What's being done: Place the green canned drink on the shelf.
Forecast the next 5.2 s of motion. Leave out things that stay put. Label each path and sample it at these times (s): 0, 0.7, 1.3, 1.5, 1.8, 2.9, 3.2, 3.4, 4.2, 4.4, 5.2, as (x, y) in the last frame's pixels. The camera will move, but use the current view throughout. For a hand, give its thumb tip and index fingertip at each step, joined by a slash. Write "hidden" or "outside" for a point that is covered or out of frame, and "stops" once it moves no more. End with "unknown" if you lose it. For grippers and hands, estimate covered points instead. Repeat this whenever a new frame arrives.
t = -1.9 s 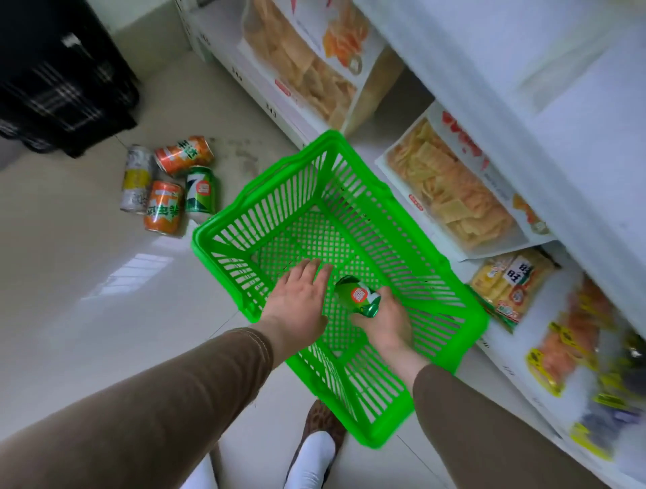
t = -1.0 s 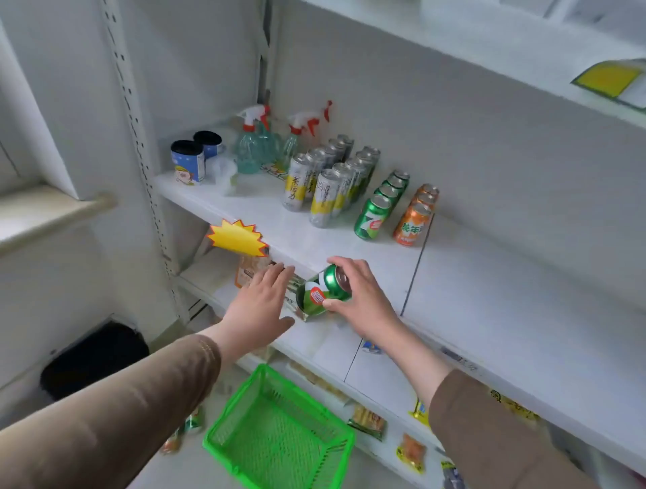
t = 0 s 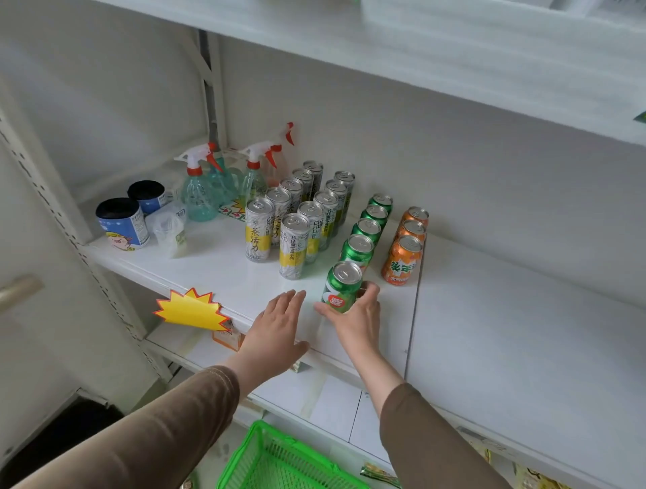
green 7-Up can: (341, 286) (346, 280) (352, 275) stops
green 7-Up can: outside outside outside outside outside (186, 480) (174, 446) (164, 416) (299, 338) (324, 325) (335, 305)
left hand: (310, 336)/(301, 284) (289, 345)/(281, 294) (110, 456)/(110, 390) outside/(81, 432) outside/(90, 472) outside/(148, 478) (138, 485)/(136, 443) (120, 462)/(119, 411) (234, 391)/(237, 323) (262, 376)/(265, 314) (273, 365)/(273, 308)
right hand: (316, 304)/(359, 287) (327, 301)/(366, 288) (142, 421)/(180, 373) (120, 464)/(153, 417) outside/(162, 456) outside/(195, 476) (156, 463)/(180, 443) (138, 434)/(176, 405) (266, 355)/(310, 329) (295, 340)/(335, 315) (305, 325)/(353, 305)

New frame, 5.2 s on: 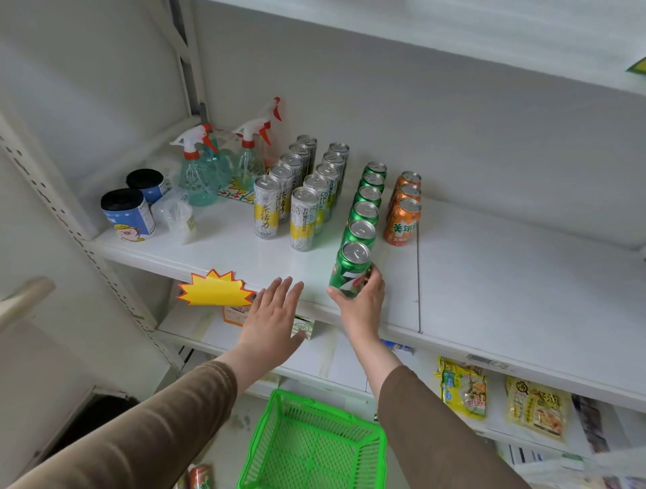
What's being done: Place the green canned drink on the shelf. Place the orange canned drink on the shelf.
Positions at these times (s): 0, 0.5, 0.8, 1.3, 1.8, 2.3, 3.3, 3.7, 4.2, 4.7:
orange Mirinda can: (197, 485) (197, 485) (197, 485) (197, 485) (198, 482) (199, 459) (297, 328) (406, 284) (407, 257) (403, 247)
left hand: (306, 327)/(298, 276) (202, 388)/(194, 331) (112, 470)/(104, 413) outside/(135, 463) outside/(164, 483) outside/(154, 475) (266, 366)/(260, 302) (385, 352)/(385, 293) (399, 327)/(392, 274) (399, 323)/(392, 274)
right hand: (328, 289)/(368, 265) (233, 362)/(262, 318) (150, 433)/(171, 383) (177, 482)/(191, 447) outside/(209, 476) (188, 477)/(205, 468) (295, 344)/(309, 296) (401, 294)/(412, 254) (409, 263)/(407, 228) (392, 263)/(418, 239)

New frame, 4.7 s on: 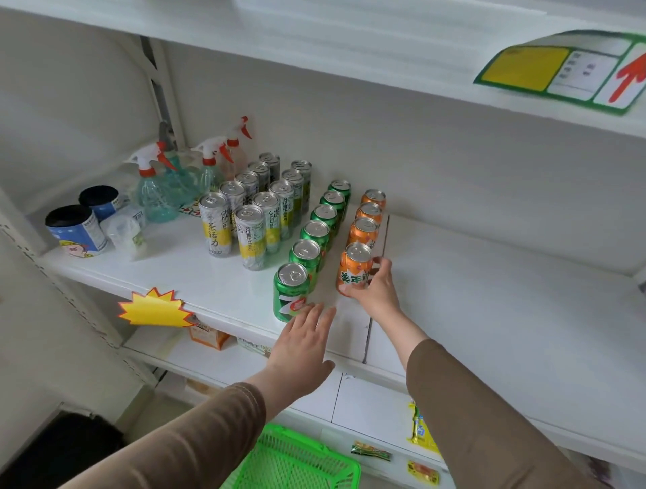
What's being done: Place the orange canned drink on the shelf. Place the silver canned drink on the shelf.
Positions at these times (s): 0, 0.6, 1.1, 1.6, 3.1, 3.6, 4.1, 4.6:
slim silver and yellow can: hidden hidden hidden hidden (125, 484) (69, 411) (126, 302) (175, 252)
left hand: (337, 352)/(332, 298) (331, 354)/(327, 301) (230, 414)/(227, 348) outside/(49, 464) outside (45, 476)/(43, 408) (113, 364)/(98, 299) (155, 318)/(141, 262)
right hand: (341, 286)/(372, 261) (341, 275)/(368, 261) (277, 354)/(309, 314) outside/(126, 437) outside/(137, 484) (65, 420)/(97, 378) (119, 293)/(152, 263) (166, 243)/(195, 227)

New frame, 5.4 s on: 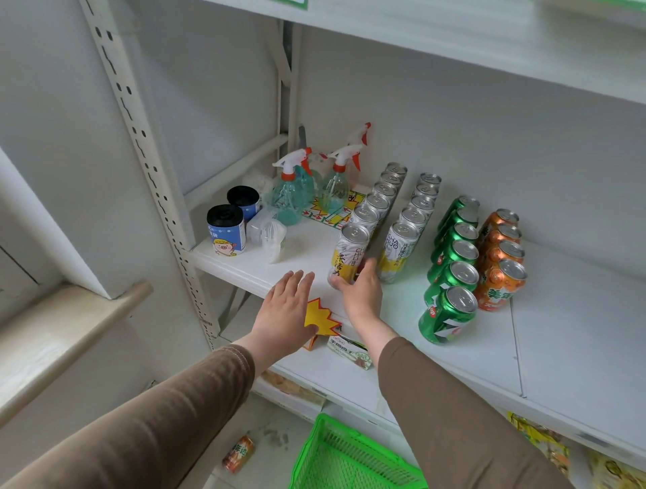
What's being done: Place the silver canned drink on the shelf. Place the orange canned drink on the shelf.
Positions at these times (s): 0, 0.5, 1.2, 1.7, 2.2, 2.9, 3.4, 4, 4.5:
orange Mirinda can: (238, 454) (238, 454) (238, 454) (238, 454) (238, 454) (242, 444) (295, 433) (527, 399) (522, 335)
left hand: (318, 319)/(309, 266) (305, 332)/(293, 279) (185, 463)/(178, 401) outside/(192, 462) outside/(212, 455) (217, 484)/(211, 443) (271, 477)/(260, 399) (479, 450)/(472, 367) (506, 402)/(494, 336)
right hand: (331, 277)/(357, 265) (330, 280)/(360, 266) (214, 434)/(235, 392) (224, 486)/(232, 451) (234, 454)/(254, 447) (234, 444)/(249, 438) (277, 433)/(309, 411) (499, 394)/(529, 379) (496, 336)/(519, 320)

